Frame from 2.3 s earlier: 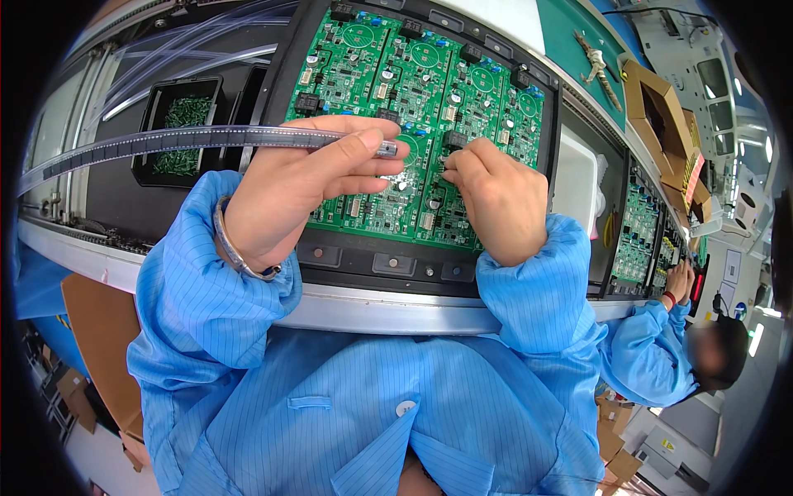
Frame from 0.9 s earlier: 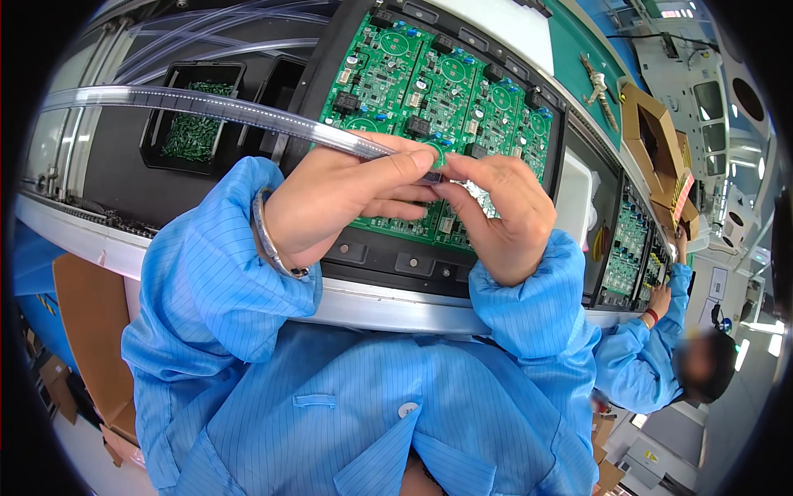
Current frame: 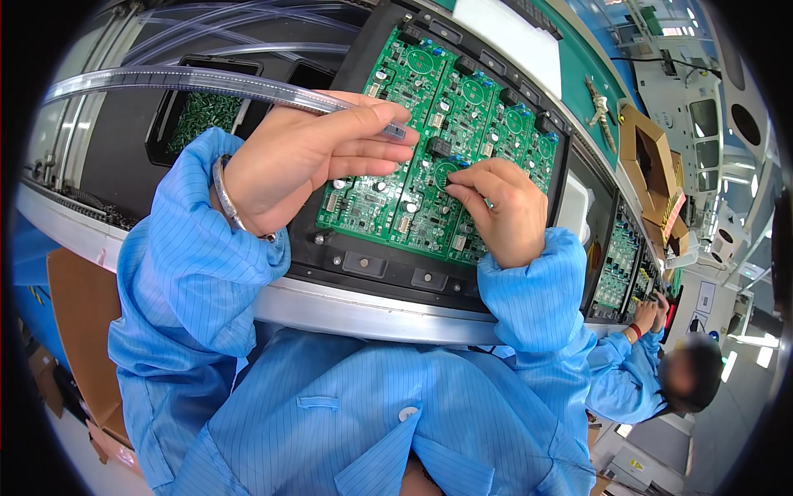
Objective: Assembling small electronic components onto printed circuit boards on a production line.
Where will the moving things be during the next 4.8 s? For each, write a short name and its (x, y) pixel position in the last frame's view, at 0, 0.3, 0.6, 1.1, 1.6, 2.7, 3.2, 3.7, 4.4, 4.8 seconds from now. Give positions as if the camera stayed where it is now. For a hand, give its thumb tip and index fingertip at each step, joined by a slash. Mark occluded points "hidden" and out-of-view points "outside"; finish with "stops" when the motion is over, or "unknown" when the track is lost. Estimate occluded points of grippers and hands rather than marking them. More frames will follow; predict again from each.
clear plastic tube of chips: (217, 82) (215, 81) (213, 83) (207, 85) (210, 82) (213, 81) (212, 81) (222, 80) (219, 64) (196, 60)
small black chip: (449, 181) (444, 179) (427, 172) (428, 167) (432, 173) (431, 164) (431, 164) hidden hidden hidden
small black chip: hidden hidden hidden hidden hidden hidden hidden (388, 136) (395, 151) (404, 143)
left hand: (391, 112)/(401, 121) (396, 118)/(403, 127) (398, 121)/(403, 129) (393, 121)/(400, 126) (396, 125)/(399, 131) (387, 116)/(394, 124) (383, 115)/(396, 119) (386, 117)/(396, 120) (381, 128)/(402, 135) (351, 79)/(368, 89)
right hand: (460, 189)/(460, 177) (454, 188)/(454, 178) (443, 180)/(442, 173) (443, 174)/(441, 165) (449, 180)/(445, 173) (444, 173)/(444, 166) (449, 173)/(448, 161) (449, 189)/(436, 166) (413, 166)/(411, 141) (415, 151)/(416, 140)

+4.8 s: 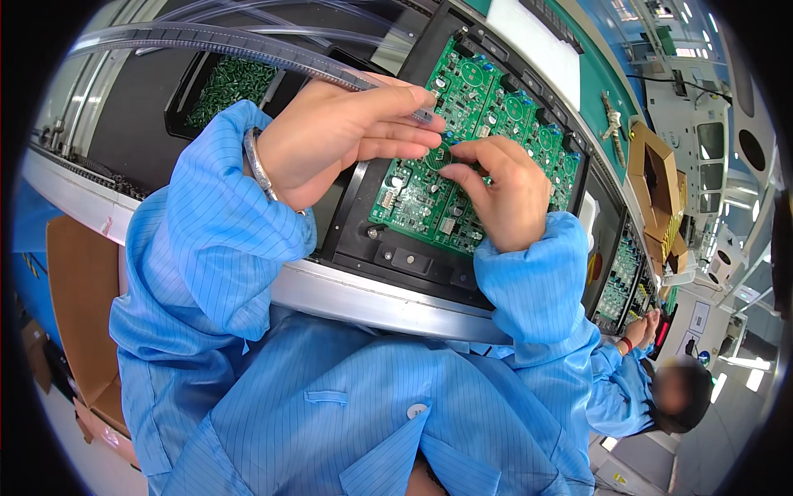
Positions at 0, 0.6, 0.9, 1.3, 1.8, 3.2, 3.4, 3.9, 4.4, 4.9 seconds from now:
clear plastic tube of chips: (254, 43) (232, 41) (229, 38) (223, 38) outside outside stops
small black chip: (446, 159) (423, 146) (423, 143) hidden hidden hidden hidden hidden hidden hidden
left hand: (426, 97)/(431, 106) (412, 81)/(427, 89) (411, 77)/(427, 86) (406, 79)/(422, 87) (420, 77)/(434, 97) (386, 199)/(415, 162) (382, 205)/(416, 163) (378, 201)/(410, 161) (391, 187)/(424, 142) (430, 108)/(462, 59)
right hand: (456, 168)/(459, 157) (436, 155)/(438, 148) (430, 153)/(434, 148) (434, 151)/(436, 137) (432, 174)/(422, 150) (462, 239)/(476, 202) (449, 236)/(468, 197) (520, 260)/(544, 232) (488, 256)/(514, 217) (539, 192)/(561, 165)

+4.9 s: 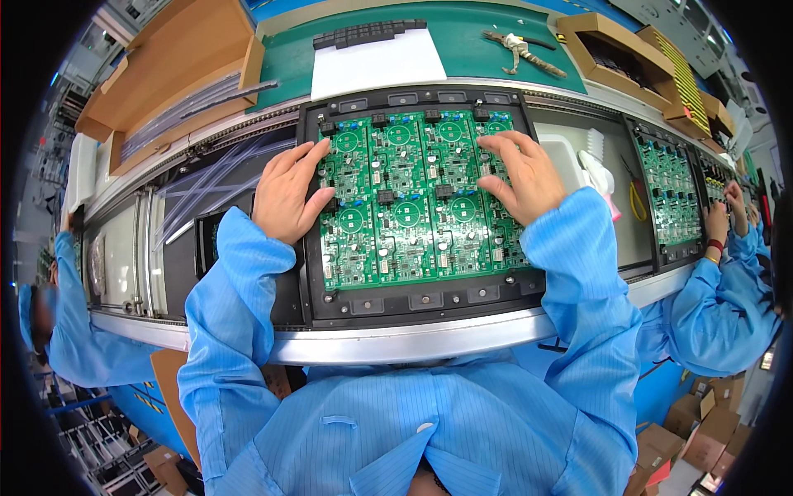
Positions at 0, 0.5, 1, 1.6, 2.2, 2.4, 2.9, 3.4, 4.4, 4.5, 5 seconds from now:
black cylindrical capacitor: hidden hidden hidden hidden hidden hidden hidden hidden (557, 179) (562, 176) (584, 142)
small green component: hidden hidden hidden hidden hidden (267, 192) (444, 145) (482, 127) (487, 129) hidden hidden
left hand: (334, 189)/(328, 140) (362, 185)/(354, 131) (376, 181)/(373, 133) (255, 245)/(252, 232) (264, 230)/(265, 225) (263, 206)/(266, 196) (433, 155)/(436, 150) (472, 124)/(474, 121) (480, 127)/(481, 119) (457, 113)/(458, 96) (258, 245)/(256, 237)
right hand: (483, 179)/(485, 140) (473, 167)/(472, 132) (456, 173)/(447, 135) (543, 178)/(557, 171) (565, 155)/(567, 150) (550, 185)/(547, 171) (544, 203)/(536, 194) (541, 202)/(534, 195) (548, 186)/(539, 179) (551, 184)/(543, 175) (557, 151)/(554, 135)

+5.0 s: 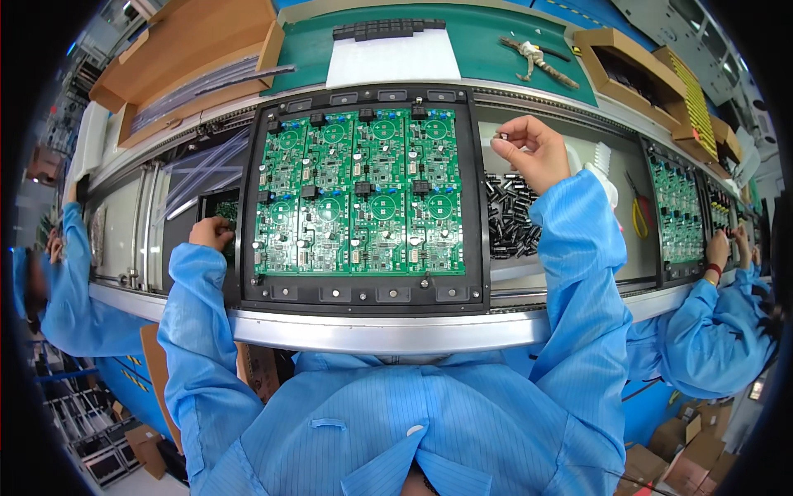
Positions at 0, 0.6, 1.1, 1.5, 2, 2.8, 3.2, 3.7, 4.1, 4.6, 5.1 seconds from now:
black cylindrical capacitor: (501, 136) (413, 117) (411, 120) (412, 124) (412, 124) (412, 124) (412, 124) (412, 124) hidden hidden hidden
black cylindrical capacitor: hidden hidden hidden hidden hidden hidden (492, 171) (491, 136) (412, 123) (373, 120) (370, 122)
small green component: hidden hidden hidden (265, 165) (372, 130) (380, 123) hidden hidden hidden hidden hidden
left hand: (223, 231)/(222, 224) (228, 231)/(227, 227) (221, 217)/(223, 212) (255, 175)/(257, 164) (361, 133)/(363, 130) (368, 129)/(367, 130) (348, 123)/(353, 106) (222, 230)/(222, 222) (223, 228)/(224, 224) (222, 225)/(225, 223) (217, 205)/(219, 200)
right hand: (497, 151)/(494, 134) (440, 124)/(434, 113) (435, 123)/(431, 115) (456, 120)/(459, 115) (485, 207)/(489, 203) (486, 207)/(488, 203) (503, 182)/(494, 170) (498, 145)/(491, 127) (432, 121)/(425, 115) (390, 120)/(393, 119) (390, 121)/(395, 118)

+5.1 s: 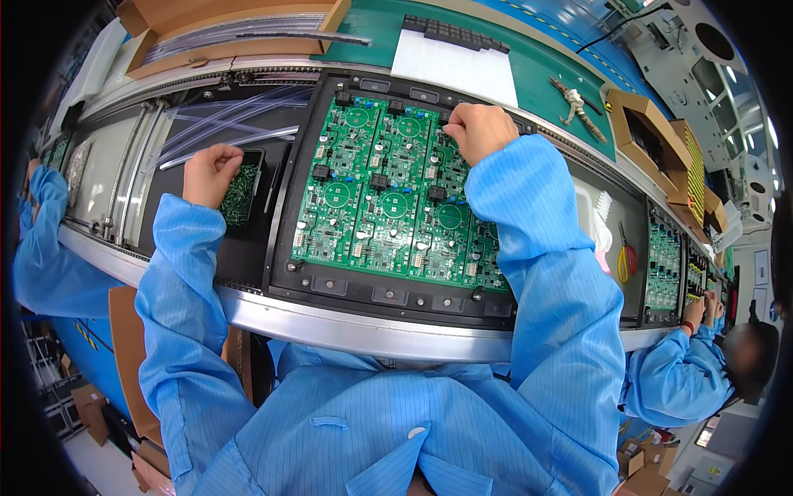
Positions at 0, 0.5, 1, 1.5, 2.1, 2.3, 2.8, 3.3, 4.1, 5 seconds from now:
black cylindrical capacitor: hidden hidden hidden hidden (522, 167) (483, 153) (420, 119) (395, 118) stops
small green component: (242, 155) (369, 119) (396, 123) (405, 125) hidden hidden hidden hidden hidden hidden
small green component: hidden hidden hidden hidden hidden hidden hidden hidden (247, 175) (353, 113)
left hand: (233, 166)/(236, 160) (359, 122)/(362, 116) (386, 120)/(386, 120) (395, 123)/(397, 123) (232, 193)/(232, 187) (236, 200)/(240, 191) (236, 191)/(238, 189) (237, 184)/(239, 184) (235, 183)/(240, 177) (343, 115)/(345, 112)
right hand: (455, 129)/(460, 128) (501, 128)/(510, 128) (528, 258)/(532, 251) (536, 247)/(536, 231) (529, 169)/(521, 157) (488, 155)/(483, 142) (434, 133)/(429, 125) (417, 121)/(411, 117) (417, 121)/(408, 117) (545, 260)/(548, 255)

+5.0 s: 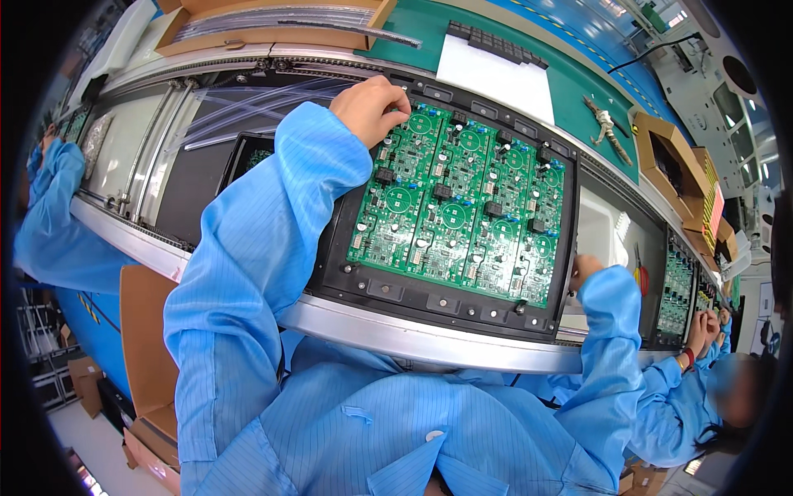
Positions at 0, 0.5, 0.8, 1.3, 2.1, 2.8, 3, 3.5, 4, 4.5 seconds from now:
black cylindrical capacitor: hidden hidden hidden (558, 177) (428, 114) (408, 113) (409, 112) (409, 116) stops
small green component: hidden hidden hidden hidden hidden hidden hidden hidden (263, 170) (481, 220)
left hand: (397, 117)/(400, 114) (394, 116)/(394, 116) (392, 118)/(399, 113) (251, 194)/(253, 188) (258, 184)/(258, 181) (257, 184)/(259, 182) (258, 186)/(259, 183) (259, 184)/(261, 181) (253, 181)/(256, 177) (468, 225)/(470, 216)
right hand: (569, 274)/(571, 269) (554, 276)/(557, 271) (568, 255)/(568, 252) (560, 185)/(551, 167) (434, 108)/(431, 110) (426, 115)/(422, 111) (426, 114)/(424, 110) (428, 122)/(429, 119) (546, 143)/(554, 146) (566, 277)/(565, 273)

